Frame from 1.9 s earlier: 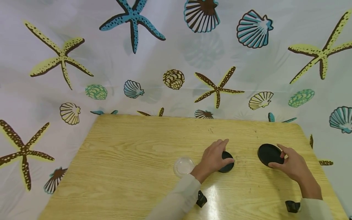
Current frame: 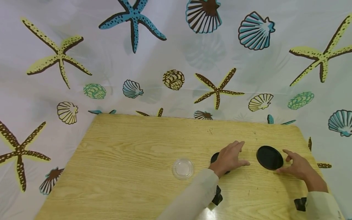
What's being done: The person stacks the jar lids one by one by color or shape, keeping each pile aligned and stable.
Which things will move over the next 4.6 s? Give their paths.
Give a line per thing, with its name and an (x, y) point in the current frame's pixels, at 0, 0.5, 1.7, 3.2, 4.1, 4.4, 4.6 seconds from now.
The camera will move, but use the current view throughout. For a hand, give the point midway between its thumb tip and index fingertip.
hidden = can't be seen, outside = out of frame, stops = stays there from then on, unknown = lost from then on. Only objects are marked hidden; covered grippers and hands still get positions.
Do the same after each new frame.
left hand: (231, 148) (235, 150) (237, 152) (241, 154) (244, 153) stops

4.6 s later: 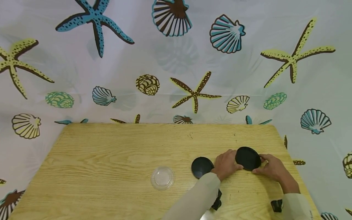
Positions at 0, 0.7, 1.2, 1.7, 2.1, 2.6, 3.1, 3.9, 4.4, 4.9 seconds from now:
large black jar lid: (248, 158) (248, 155) (246, 151) (243, 148) (241, 145) (238, 144) (234, 143) (230, 142) (226, 144) (223, 146)
left hand: (225, 154) (224, 151) (222, 149) (219, 145) (217, 143) (214, 142) (210, 141) (207, 141) (203, 142) (199, 144)
right hand: (239, 158) (239, 155) (237, 152) (234, 149) (233, 146) (229, 145) (227, 144) (223, 144) (220, 145) (217, 146)

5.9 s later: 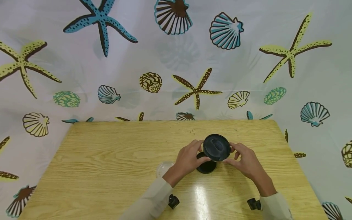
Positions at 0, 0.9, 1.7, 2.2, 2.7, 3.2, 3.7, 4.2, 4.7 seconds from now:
large black jar lid: (217, 148) (212, 155) (204, 165) (202, 168) (200, 172) (199, 176) (198, 180) (198, 184) (197, 187)
left hand: (196, 146) (191, 152) (184, 161) (182, 165) (182, 169) (180, 175) (178, 181) (177, 184) (176, 187)
right hand: (212, 148) (208, 154) (201, 162) (199, 166) (197, 169) (197, 172) (197, 176) (195, 179) (195, 182)

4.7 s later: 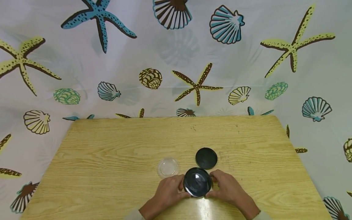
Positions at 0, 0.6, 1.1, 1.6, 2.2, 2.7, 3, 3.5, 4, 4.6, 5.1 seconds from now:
left hand: (177, 183) (176, 184) (177, 185) (176, 184) (176, 179) (176, 174) (177, 171) (179, 167) (180, 162) (182, 155) (183, 152)
right hand: (195, 179) (195, 180) (195, 180) (195, 181) (196, 180) (198, 178) (199, 175) (201, 170) (202, 165) (204, 159) (204, 156)

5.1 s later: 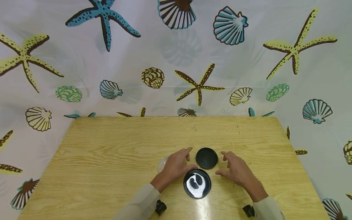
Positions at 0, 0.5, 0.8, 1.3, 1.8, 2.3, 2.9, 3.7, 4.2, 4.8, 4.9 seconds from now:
left hand: (184, 151) (186, 149) (188, 150) (187, 149) (188, 152) (188, 151) (189, 155) stops

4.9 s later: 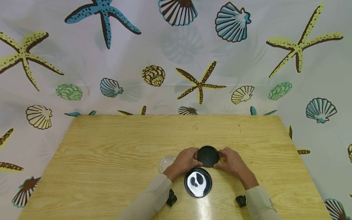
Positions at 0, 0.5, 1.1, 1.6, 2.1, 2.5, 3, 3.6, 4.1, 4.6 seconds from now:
small black jar lid: (208, 156) (208, 155) (209, 154) (209, 154) (208, 154) (208, 155) (206, 157) (205, 160) (204, 163) (203, 165)
left hand: (189, 156) (189, 155) (190, 153) (190, 153) (189, 153) (189, 153) (188, 154) (187, 156) (186, 160) (184, 161)
right hand: (202, 155) (202, 154) (203, 152) (203, 152) (203, 152) (203, 154) (202, 156) (201, 158) (200, 161) (198, 163)

